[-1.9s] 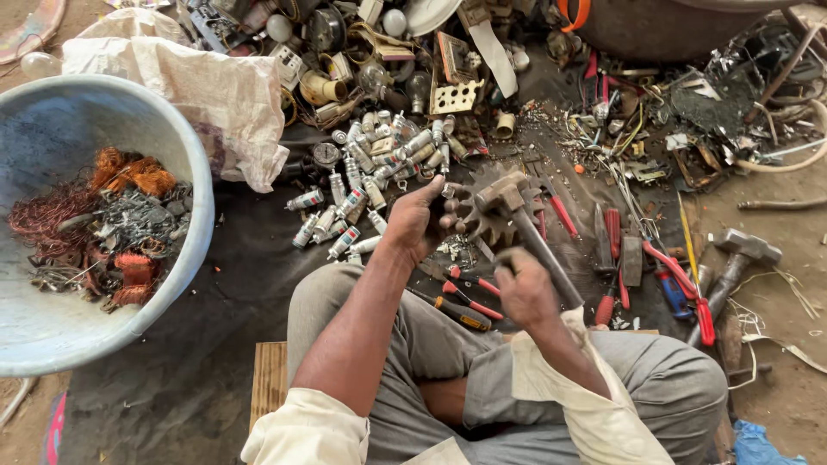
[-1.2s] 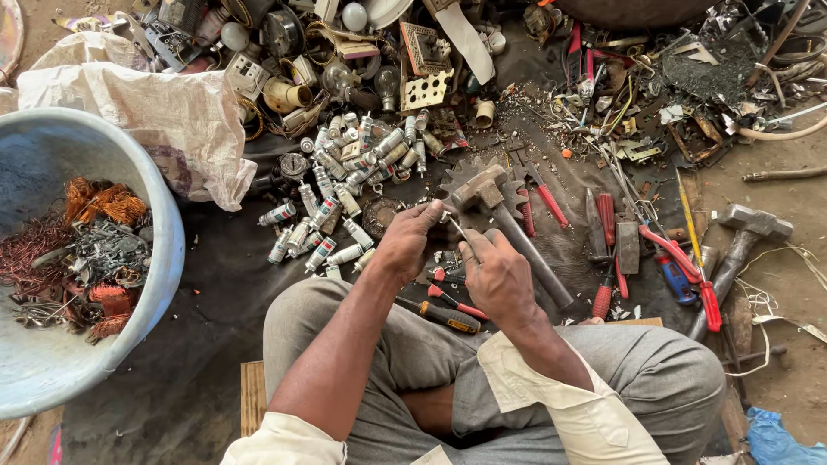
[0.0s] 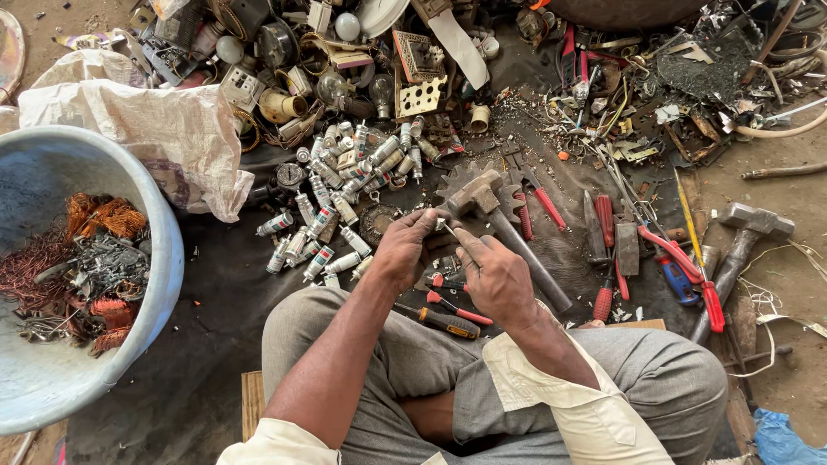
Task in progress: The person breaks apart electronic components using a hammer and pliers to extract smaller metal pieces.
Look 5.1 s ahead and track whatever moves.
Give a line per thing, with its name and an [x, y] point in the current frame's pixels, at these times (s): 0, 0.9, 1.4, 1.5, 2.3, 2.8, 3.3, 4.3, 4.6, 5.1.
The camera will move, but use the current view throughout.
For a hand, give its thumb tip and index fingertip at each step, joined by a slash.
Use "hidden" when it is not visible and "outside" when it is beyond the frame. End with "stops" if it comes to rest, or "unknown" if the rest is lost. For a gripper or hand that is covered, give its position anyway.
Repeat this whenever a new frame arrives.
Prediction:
small broken spark plug piece: [439, 223] [444, 243] [437, 237] [436, 232] [444, 232] [450, 237] [443, 245] [446, 236] [436, 226] [441, 232]
left hand: [429, 209]/[447, 215] [443, 228]/[447, 250] [429, 219]/[442, 235] [427, 213]/[441, 226] [439, 223]/[451, 220] [446, 230]/[458, 227] [438, 231]/[453, 233] [444, 221]/[455, 229] [430, 215]/[447, 221] [437, 220]/[450, 210]
right hand: [459, 251]/[455, 226] [464, 258]/[458, 245] [466, 263]/[453, 251] [470, 254]/[463, 241] [466, 257]/[466, 237] [468, 255]/[467, 243] [472, 260]/[464, 245] [458, 253]/[457, 254] [460, 249]/[459, 238] [462, 254]/[460, 247]

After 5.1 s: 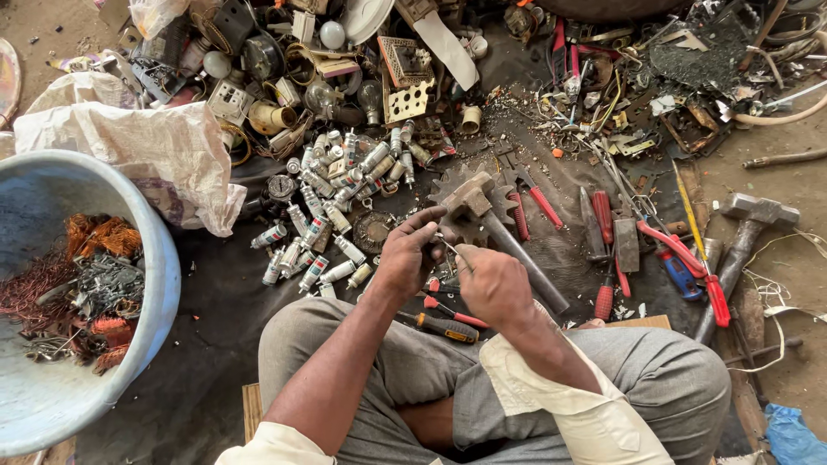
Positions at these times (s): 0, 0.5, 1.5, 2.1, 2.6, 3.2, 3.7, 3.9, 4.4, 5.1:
left hand: [432, 225]/[445, 213] [425, 224]/[437, 214] [417, 214]/[433, 214] [423, 221]/[439, 215] [422, 217]/[435, 204] [423, 225]/[435, 220] [417, 224]/[429, 216] [419, 221]/[430, 210] [437, 233]/[449, 223] [425, 221]/[440, 216]
right hand: [458, 259]/[456, 251] [455, 260]/[448, 251] [454, 246]/[445, 242] [449, 249]/[439, 249] [453, 255]/[452, 239] [457, 263]/[449, 240] [446, 256]/[447, 236] [453, 260]/[451, 244] [447, 251]/[444, 243] [458, 257]/[458, 238]

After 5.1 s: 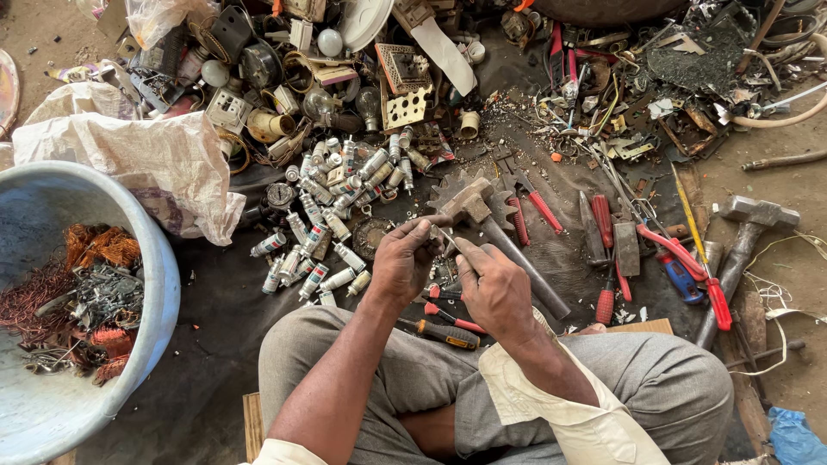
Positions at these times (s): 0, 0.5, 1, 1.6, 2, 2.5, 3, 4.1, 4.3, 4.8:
small green-handled screwdriver: [456, 247] [455, 250] [454, 250] [455, 255] [456, 255] [457, 244] [457, 235] [489, 235] [474, 254] [490, 234]
small broken spark plug piece: [434, 231] [436, 230] [438, 232] [434, 235] [442, 236] [445, 232] [444, 220] [408, 230] [427, 232] [469, 239]
left hand: [426, 223]/[441, 218] [425, 219]/[436, 214] [430, 223]/[440, 216] [423, 223]/[435, 216] [433, 225]/[441, 218] [437, 225]/[447, 218] [444, 224]/[453, 214] [408, 208]/[422, 203] [383, 202]/[439, 205] [366, 201]/[397, 211]
right hand: [460, 258]/[460, 239] [455, 260]/[456, 241] [454, 261]/[455, 243] [456, 261]/[448, 257] [456, 264]/[455, 244] [461, 254]/[457, 234] [458, 255]/[457, 226] [478, 240]/[474, 226] [458, 250]/[460, 228] [481, 246]/[461, 236]

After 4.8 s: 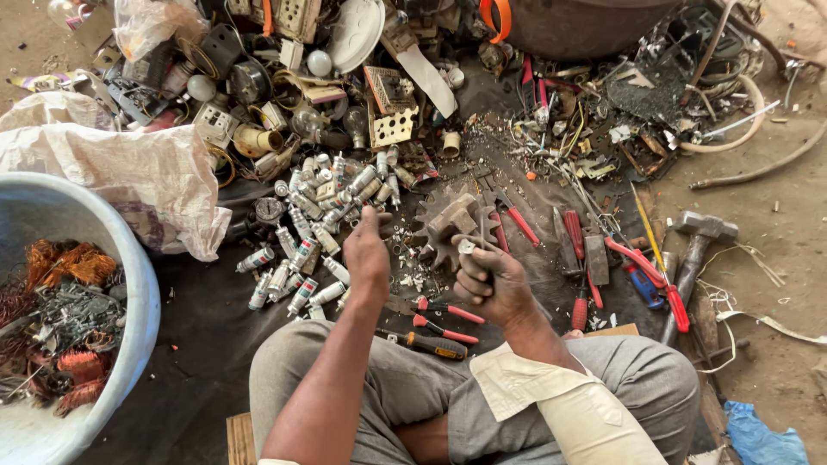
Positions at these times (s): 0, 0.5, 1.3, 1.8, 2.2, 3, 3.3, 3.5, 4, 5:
small sledge hammer with brownish head: [478, 240] [478, 240] [478, 240] [478, 240] [478, 240] [488, 246] [486, 239] [491, 234] [489, 229] [628, 283]
small green-handled screwdriver: [483, 243] [612, 89] [457, 306] [508, 289] [437, 310] [431, 316] stops
small broken spark plug piece: [465, 247] [571, 51] hidden hidden hidden hidden hidden hidden hidden hidden
left hand: [365, 212]/[392, 222] [345, 207]/[346, 204] [359, 230]/[355, 243] [430, 209]/[419, 193] [397, 221]/[386, 210] [370, 225]/[361, 229] [387, 215]/[380, 202] [420, 237]/[418, 226] [420, 245]/[421, 243] [419, 241]/[421, 243]
right hand: [477, 253]/[457, 244] [582, 86]/[594, 92] [468, 315]/[468, 308] [542, 350]/[533, 329] [458, 332]/[448, 327] [494, 274]/[507, 247] [490, 267]/[505, 252] [482, 269]/[485, 271] [476, 252]/[479, 253] [498, 268]/[502, 247]

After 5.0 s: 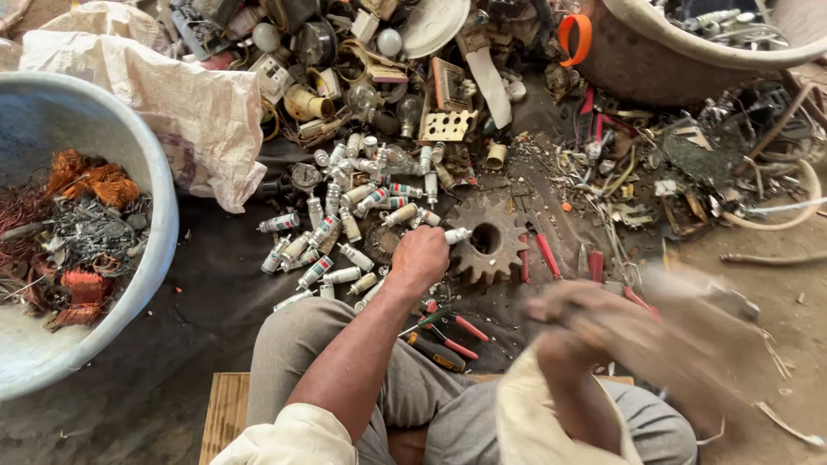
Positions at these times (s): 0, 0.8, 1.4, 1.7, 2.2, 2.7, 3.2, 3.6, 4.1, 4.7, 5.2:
small sledge hammer with brownish head: [646, 338] [528, 237] [555, 251] [497, 249] [490, 263] [492, 258] [514, 257] [694, 283] [535, 241] [546, 242] [511, 270]
left hand: [437, 245]/[437, 248] [438, 246]/[436, 246] [436, 249]/[437, 249] [438, 244]/[437, 243] [435, 251]/[435, 244] [432, 235]/[436, 228] [434, 234]/[436, 232] [434, 232]/[441, 225] [442, 242]/[437, 243] [443, 241]/[435, 238] [440, 239]/[444, 230]
right hand: [522, 293]/[526, 273] [512, 263]/[508, 265] [529, 275]/[521, 277] [486, 259]/[495, 259] [478, 276]/[485, 276] [493, 257]/[498, 269] [540, 291]/[547, 276] [539, 278]/[536, 265] [520, 266]/[514, 273] [524, 272]/[521, 276] [506, 280]/[499, 301]

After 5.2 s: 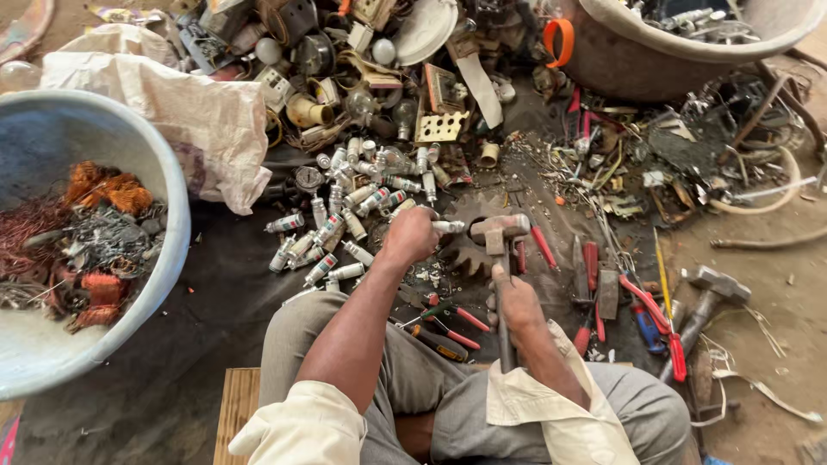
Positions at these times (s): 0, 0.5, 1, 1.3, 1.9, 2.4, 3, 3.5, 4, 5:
small sledge hammer with brownish head: [501, 258] [501, 252] [494, 244] [514, 254] [486, 252] [490, 246] [509, 248] [509, 258] [511, 263] [505, 246]
white spark plug: [447, 227] [451, 232] [445, 232] [450, 230] [446, 232] [446, 228] [452, 242] [447, 238] [442, 233] [404, 192]
left hand: [433, 232]/[436, 224] [431, 231]/[433, 228] [442, 239]/[424, 238] [438, 237]/[427, 236] [433, 253]/[434, 242] [424, 231]/[430, 235] [425, 233]/[430, 228] [415, 245]/[414, 246] [439, 246]/[454, 229] [419, 184]/[406, 184]
right hand: [497, 269]/[492, 290] [490, 266]/[511, 274] [488, 256]/[506, 261] [492, 265]/[501, 265] [480, 266]/[501, 264] [485, 259]/[499, 260] [500, 261]/[499, 280] [493, 294]/[515, 286] [487, 297]/[516, 288] [487, 162]/[488, 157]

